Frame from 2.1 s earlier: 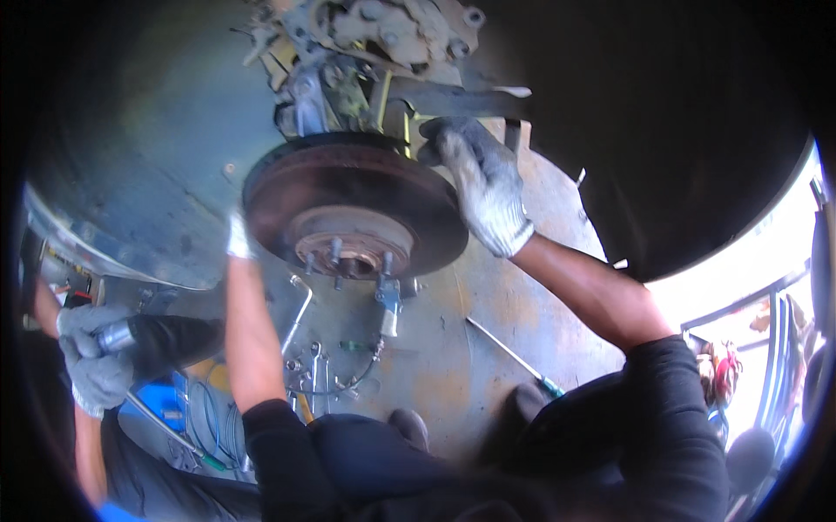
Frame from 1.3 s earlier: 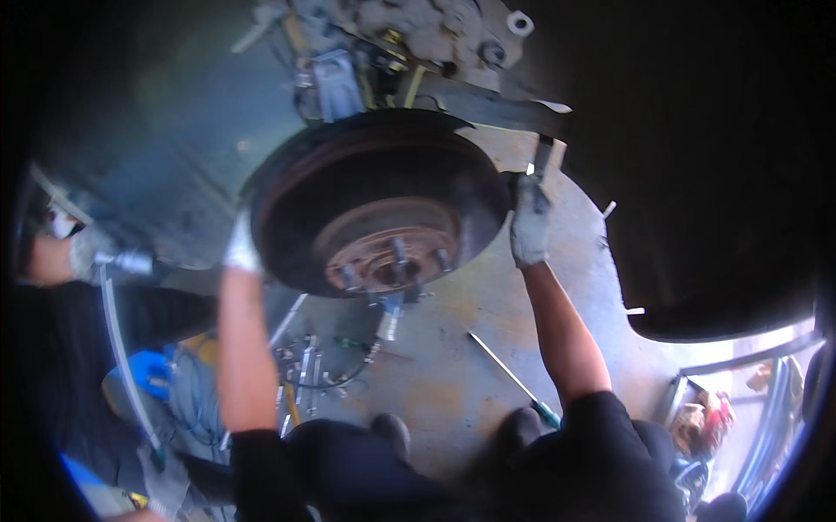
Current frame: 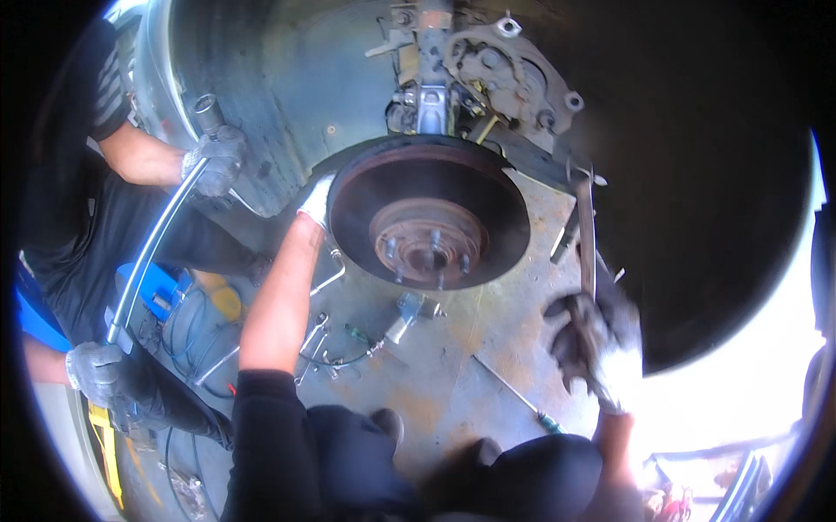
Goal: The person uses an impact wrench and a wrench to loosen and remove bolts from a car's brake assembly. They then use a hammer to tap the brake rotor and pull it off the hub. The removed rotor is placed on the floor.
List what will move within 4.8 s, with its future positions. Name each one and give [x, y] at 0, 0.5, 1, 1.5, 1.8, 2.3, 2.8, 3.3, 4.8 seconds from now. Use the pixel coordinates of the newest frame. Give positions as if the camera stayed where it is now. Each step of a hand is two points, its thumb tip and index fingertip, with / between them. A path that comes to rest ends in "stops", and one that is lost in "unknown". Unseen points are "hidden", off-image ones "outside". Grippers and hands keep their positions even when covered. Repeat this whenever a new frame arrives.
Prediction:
brake rotor and hub assembly: [428, 215] [439, 214] [434, 217] [430, 217] [425, 217] [409, 220] [397, 217] hidden hidden
steel combination wrench: [587, 268] [528, 181] [489, 120] [497, 164] hidden hidden hidden [457, 216] [479, 220]
left hand: [351, 173]/[366, 173] [362, 176]/[371, 178] [337, 179]/[357, 171] [333, 184]/[354, 177] stops
right hand: [570, 291]/[566, 259] [522, 177]/[504, 127] [513, 133]/[507, 128] [477, 134]/[469, 128] [460, 140]/[457, 132] [432, 148]/[426, 145] [450, 204]/[443, 160] [443, 190]/[440, 188] [448, 208]/[437, 202]

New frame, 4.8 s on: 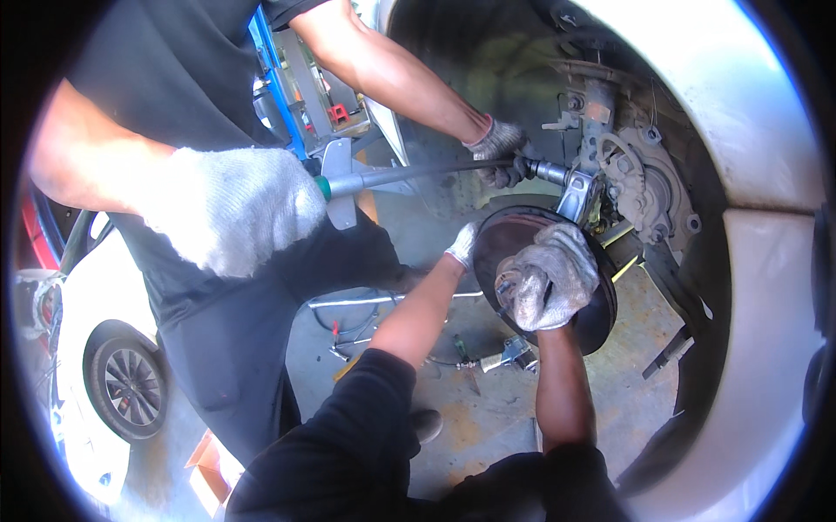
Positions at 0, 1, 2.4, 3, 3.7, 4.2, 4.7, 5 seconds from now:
steel combination wrench: [549, 281] [550, 285] [547, 288] [534, 268] [652, 292] [614, 199] [573, 132] [575, 135]
right hand: [530, 262]/[526, 256] [531, 267]/[527, 261] [527, 267]/[522, 263] [520, 248]/[516, 246] [665, 285]/[653, 259] [614, 177]/[630, 162] [591, 100]/[580, 100] [589, 98]/[578, 102]

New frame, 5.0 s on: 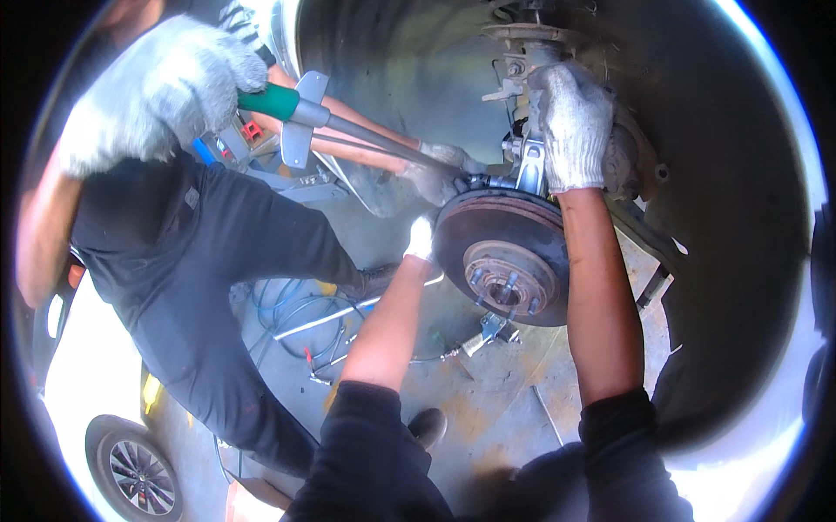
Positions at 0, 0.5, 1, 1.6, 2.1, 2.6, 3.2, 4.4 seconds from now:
brake rotor and hub assembly: [507, 258] [511, 253] [514, 253] [514, 252] [516, 253] [517, 252] stops
right hand: [549, 70]/[536, 75] [544, 72]/[548, 78] [548, 79]/[547, 74] [551, 62]/[556, 84] [550, 63]/[555, 85] [551, 69]/[557, 82] [549, 72]/[557, 81] [554, 80]/[549, 79]

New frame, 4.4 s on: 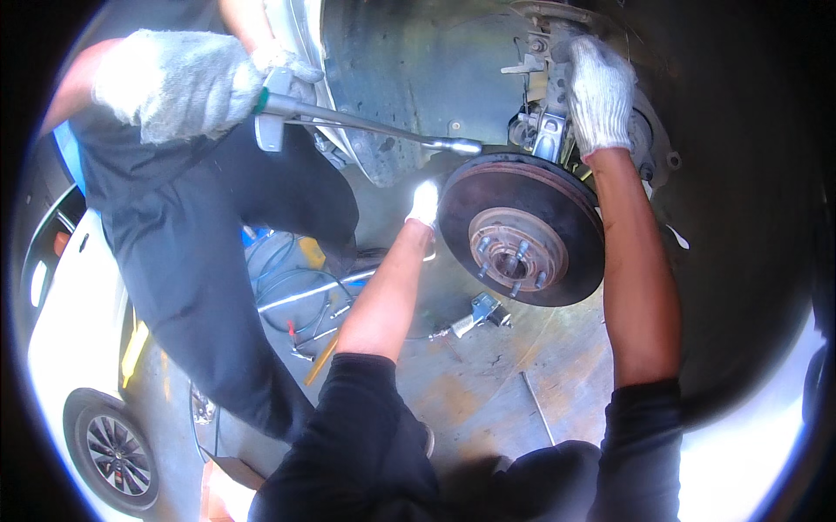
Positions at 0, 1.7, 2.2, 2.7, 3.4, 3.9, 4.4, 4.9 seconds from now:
brake rotor and hub assembly: [520, 232] [596, 237] [540, 301] [499, 356] [486, 340] [487, 331] [484, 327] [539, 274]
long green-handled screwdriver with rusty shaft: hidden hidden hidden hidden [425, 292] [330, 250] [305, 229] [512, 98]
left hand: [437, 176]/[453, 173] [361, 349]/[355, 334] [390, 309]/[396, 297] [257, 221]/[249, 200] [226, 187]/[219, 171] [199, 130]/[193, 116] [227, 73]/[223, 62] [323, 113]/[325, 102]

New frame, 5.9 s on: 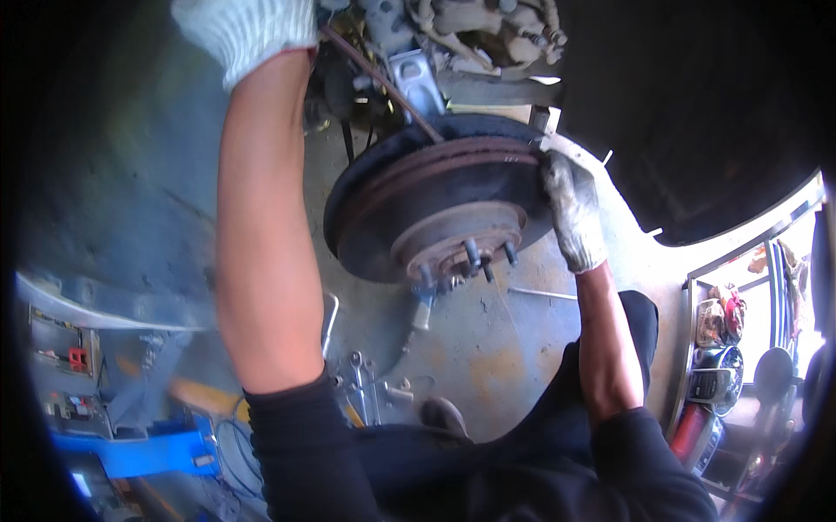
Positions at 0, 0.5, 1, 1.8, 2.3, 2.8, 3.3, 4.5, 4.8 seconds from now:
brake rotor and hub assembly: [441, 202] [447, 224] [472, 209] [469, 191] [445, 212] [462, 204] [463, 217] hidden hidden
long green-handled screwdriver with rusty shaft: [353, 56] [319, 74] [438, 39] [429, 47] [467, 81] [336, 219] [264, 322] [274, 329] [317, 340]
left hand: outside [180, 4]/[163, 4] outside outside outside [147, 306]/[138, 236] [227, 352]/[221, 320] [274, 401]/[264, 371] [291, 388]/[276, 362]
right hand: [542, 157]/[535, 154] [540, 157]/[534, 153] [535, 159]/[527, 163] [540, 162]/[533, 155] [551, 157]/[547, 146] [603, 138]/[597, 110] [573, 209]/[610, 154] unknown

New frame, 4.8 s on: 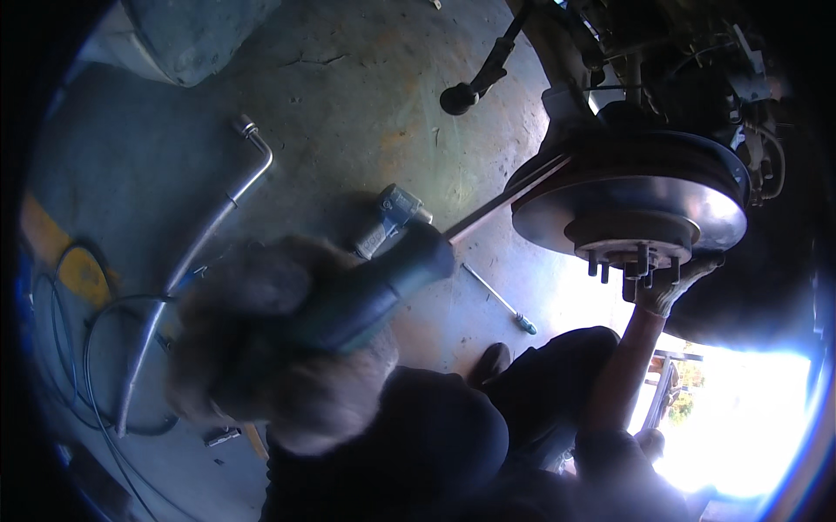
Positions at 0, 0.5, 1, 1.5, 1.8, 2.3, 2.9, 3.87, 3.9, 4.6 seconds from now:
brake rotor and hub assembly: hidden [625, 203] [626, 206] [627, 199] [628, 197] [644, 207] [560, 274] stops
long green-handled screwdriver with rusty shaft: [444, 243] [397, 99] [395, 138] [389, 96] [401, 61] [360, 299] [477, 313] [492, 291] [494, 288] [504, 243]
left hand: [251, 342]/[223, 238] [293, 90]/[250, 67] [243, 138]/[230, 107] [257, 69]/[260, 39] [284, 15]/[284, 14] [314, 278]/[325, 281] [472, 381]/[479, 330] [608, 371]/[646, 281] [610, 372]/[647, 282] [642, 375]/[667, 289]

